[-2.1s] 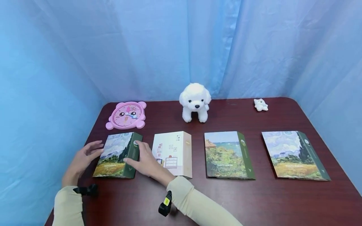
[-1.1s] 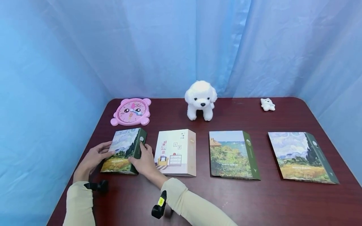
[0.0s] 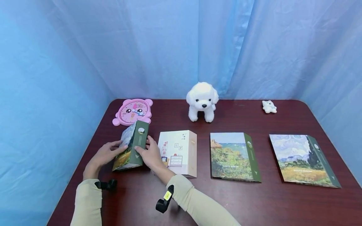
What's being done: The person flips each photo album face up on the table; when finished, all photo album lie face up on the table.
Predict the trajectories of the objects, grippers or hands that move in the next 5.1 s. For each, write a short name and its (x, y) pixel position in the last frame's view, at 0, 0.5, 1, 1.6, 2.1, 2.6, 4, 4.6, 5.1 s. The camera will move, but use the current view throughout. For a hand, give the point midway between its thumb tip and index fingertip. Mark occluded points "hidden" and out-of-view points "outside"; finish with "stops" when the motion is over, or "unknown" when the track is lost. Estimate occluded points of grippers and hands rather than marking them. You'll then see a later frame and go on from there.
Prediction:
wheat field and cypress photo album: (130, 146) (130, 143) (126, 142) (119, 143) (115, 144) (111, 145) (114, 149) stops
left hand: (128, 143) (129, 137) (125, 132) (116, 133) (109, 135) (105, 135) (107, 143) (105, 145) (103, 144)
right hand: (145, 140) (141, 135) (136, 132) (130, 135) (126, 142) (124, 148) (128, 152) stops

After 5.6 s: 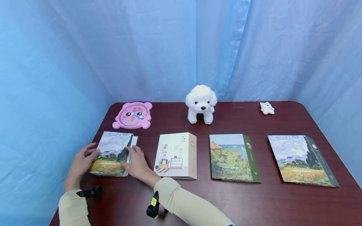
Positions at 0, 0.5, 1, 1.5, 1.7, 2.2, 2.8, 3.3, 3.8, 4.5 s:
cream photo album with room illustration: (176, 156) (176, 156) (176, 156) (176, 156) (175, 155) (176, 155) (178, 153) (182, 149) (180, 148) (171, 146)
left hand: (102, 144) (107, 134) (138, 133) (162, 145) (165, 146) (169, 149) (174, 148) (178, 146) (177, 142) (169, 134)
right hand: (128, 153) (146, 138) (170, 131) (188, 139) (190, 143) (192, 144) (192, 141) (192, 136) (190, 134) (179, 132)

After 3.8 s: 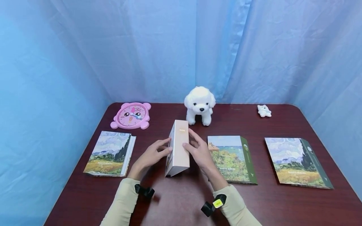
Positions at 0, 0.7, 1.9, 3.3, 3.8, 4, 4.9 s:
cream photo album with room illustration: (178, 148) (169, 146) (156, 148) (153, 153) (151, 153) stops
left hand: (175, 143) (167, 135) (156, 136) (146, 143) (143, 144) stops
right hand: (188, 135) (178, 133) (166, 142) (164, 151) stops

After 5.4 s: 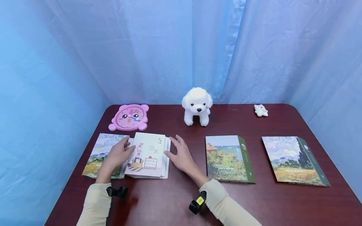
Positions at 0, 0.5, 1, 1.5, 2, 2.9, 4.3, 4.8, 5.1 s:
seaside cottage photo album: (230, 159) (230, 159) (230, 159) (230, 159) (229, 158) (229, 154) (213, 150) (207, 150) (204, 151)
left hand: (137, 141) (156, 132) (190, 142) (208, 151) (213, 152) (219, 153) (206, 135) (202, 135) (199, 136)
right hand: (171, 143) (192, 133) (219, 137) (239, 145) (241, 148) (242, 140) (219, 136) (215, 135) (212, 138)

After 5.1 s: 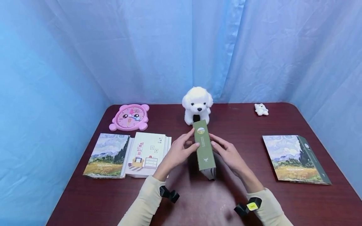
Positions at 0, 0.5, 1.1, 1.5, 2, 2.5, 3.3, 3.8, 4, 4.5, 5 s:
seaside cottage photo album: (205, 151) (198, 151) (195, 154) (193, 156) (190, 156) (188, 157) stops
left hand: (199, 135) (194, 137) (186, 142) (182, 144) (179, 145) (177, 146) (175, 146) (172, 139) (179, 138) (213, 143) (239, 150)
right hand: (212, 137) (206, 145) (203, 148) (201, 150) (200, 151) (199, 152) (199, 152) (208, 150) (217, 148) (250, 145) (285, 147)

